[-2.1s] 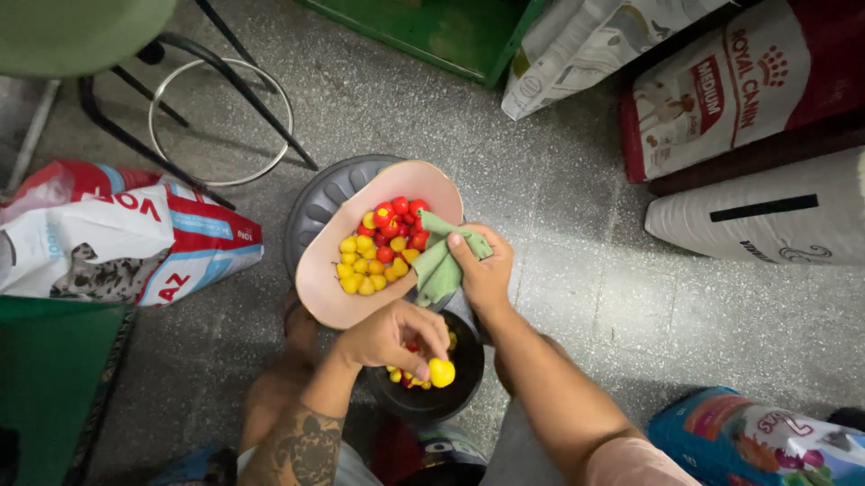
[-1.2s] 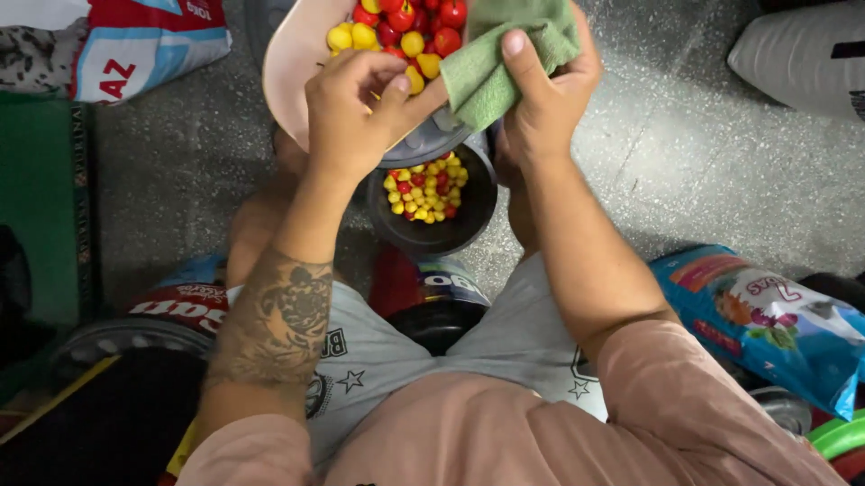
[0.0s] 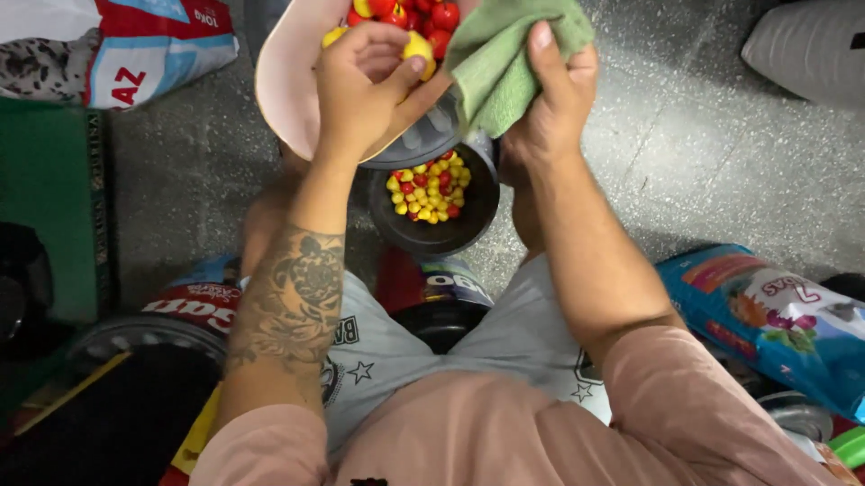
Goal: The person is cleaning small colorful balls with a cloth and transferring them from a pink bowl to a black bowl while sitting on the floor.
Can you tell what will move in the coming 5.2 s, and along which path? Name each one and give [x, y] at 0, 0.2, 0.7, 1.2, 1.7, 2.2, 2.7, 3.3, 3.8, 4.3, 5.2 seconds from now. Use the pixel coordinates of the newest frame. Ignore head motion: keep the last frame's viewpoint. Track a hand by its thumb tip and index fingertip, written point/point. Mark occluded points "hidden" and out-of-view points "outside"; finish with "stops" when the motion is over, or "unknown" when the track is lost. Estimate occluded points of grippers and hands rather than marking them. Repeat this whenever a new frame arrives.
green cloth: [500, 62] [475, 67] [436, 102] [432, 92] [437, 92] [431, 100] [433, 107] [435, 105] stops
small yellow ball: [418, 54] [410, 50] [423, 75] [433, 64] [433, 63] [428, 72] stops
left hand: [425, 61]/[411, 44] [419, 74]/[392, 22] [424, 92]/[417, 57] [431, 78]/[423, 44] [431, 75]/[418, 45] [426, 81]/[418, 51] [433, 89]/[416, 39] [428, 80]/[423, 53] [440, 91]/[429, 52] stops
right hand: [539, 33]/[546, 12] [495, 52]/[497, 44] [440, 68]/[429, 52] [461, 45]/[444, 31] [518, 36]/[447, 39] [446, 63]/[443, 48] [435, 63]/[442, 41] [438, 74]/[445, 51] [448, 55]/[447, 41] [441, 62]/[442, 50] [455, 48]/[436, 51]

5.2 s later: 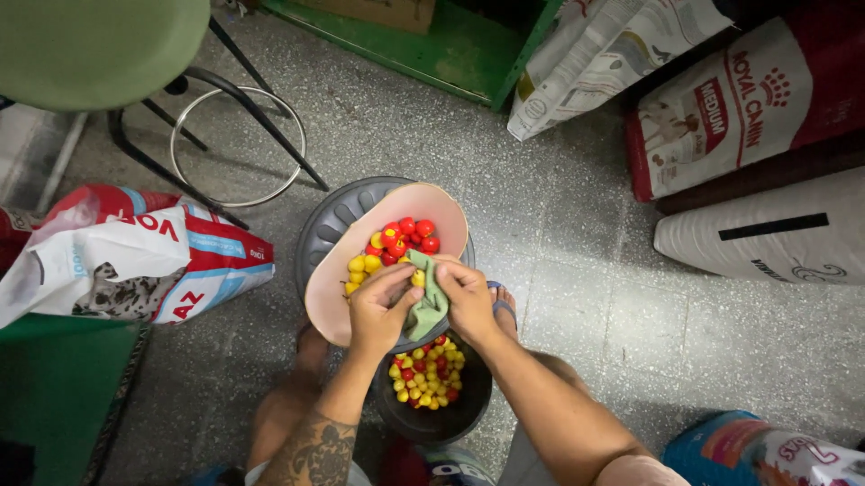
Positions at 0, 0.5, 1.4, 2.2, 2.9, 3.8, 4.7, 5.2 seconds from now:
right hand: [433, 263]/[421, 265] [419, 274]/[418, 259] [420, 269]/[419, 264] [421, 276]/[431, 264] [420, 274]/[428, 262] [424, 270]/[425, 263] [418, 280]/[418, 273] [428, 281]/[418, 270]

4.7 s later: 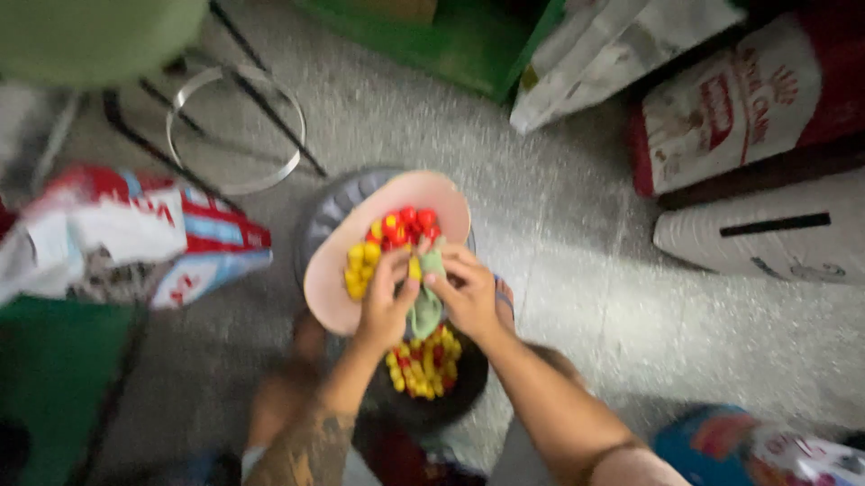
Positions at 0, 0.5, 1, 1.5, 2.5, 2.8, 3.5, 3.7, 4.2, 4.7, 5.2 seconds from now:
green cloth: [427, 294] [419, 295] [419, 284] [423, 292] [420, 298] [421, 302] [463, 286] [471, 277] [465, 294] [448, 310] [445, 305]
small yellow ball: [415, 269] [415, 275] [411, 262] [414, 266] [415, 275] [414, 281] [433, 330] [452, 383] hidden hidden hidden
left hand: [417, 278]/[411, 250] [422, 281]/[421, 258] [417, 273]/[408, 250] [414, 272]/[411, 254] [420, 278]/[417, 258] [405, 268]/[409, 271] [428, 335]/[437, 316] [439, 399]/[465, 367] [420, 284]/[397, 279] [376, 285]/[375, 289] [408, 267]/[394, 244]
right hand: [422, 272]/[422, 265] [432, 273]/[423, 262] [420, 274]/[426, 245] [416, 283]/[430, 266] [422, 276]/[426, 262] [415, 285]/[421, 268] [493, 239]/[475, 251] [509, 240]/[487, 242] [513, 257]/[477, 258] [477, 287]/[457, 292] [469, 275]/[453, 275]

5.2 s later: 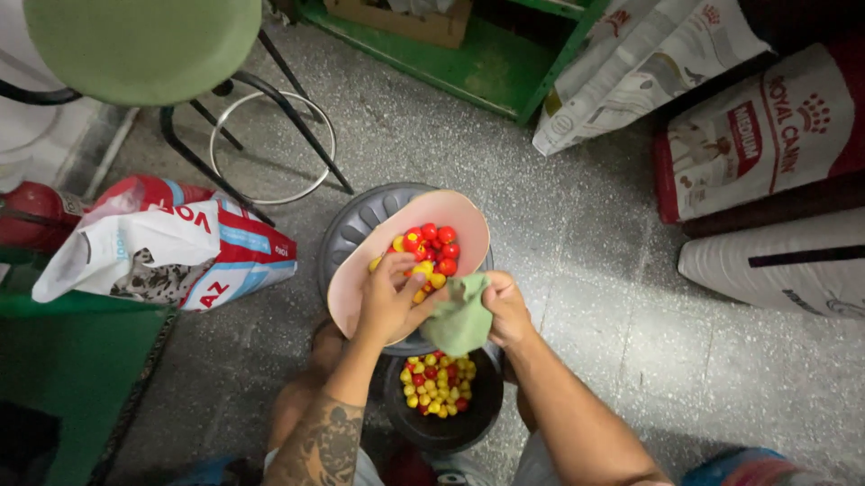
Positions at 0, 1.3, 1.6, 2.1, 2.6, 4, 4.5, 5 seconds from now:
green cloth: [459, 316] [436, 305] [439, 302] [444, 305] stops
small yellow ball: [422, 273] hidden hidden [441, 283] stops
left hand: [426, 278]/[413, 255] [437, 287]/[429, 281] [446, 291]/[438, 270] [438, 284]/[438, 267] [452, 294]/[441, 270] [446, 289]/[439, 268] stops
right hand: [485, 288]/[469, 288] [446, 286]/[433, 270] [442, 282]/[453, 268] [455, 269]/[458, 270] [463, 268]/[454, 267] [440, 280]/[451, 271] [443, 279]/[456, 271] [447, 277]/[456, 272]

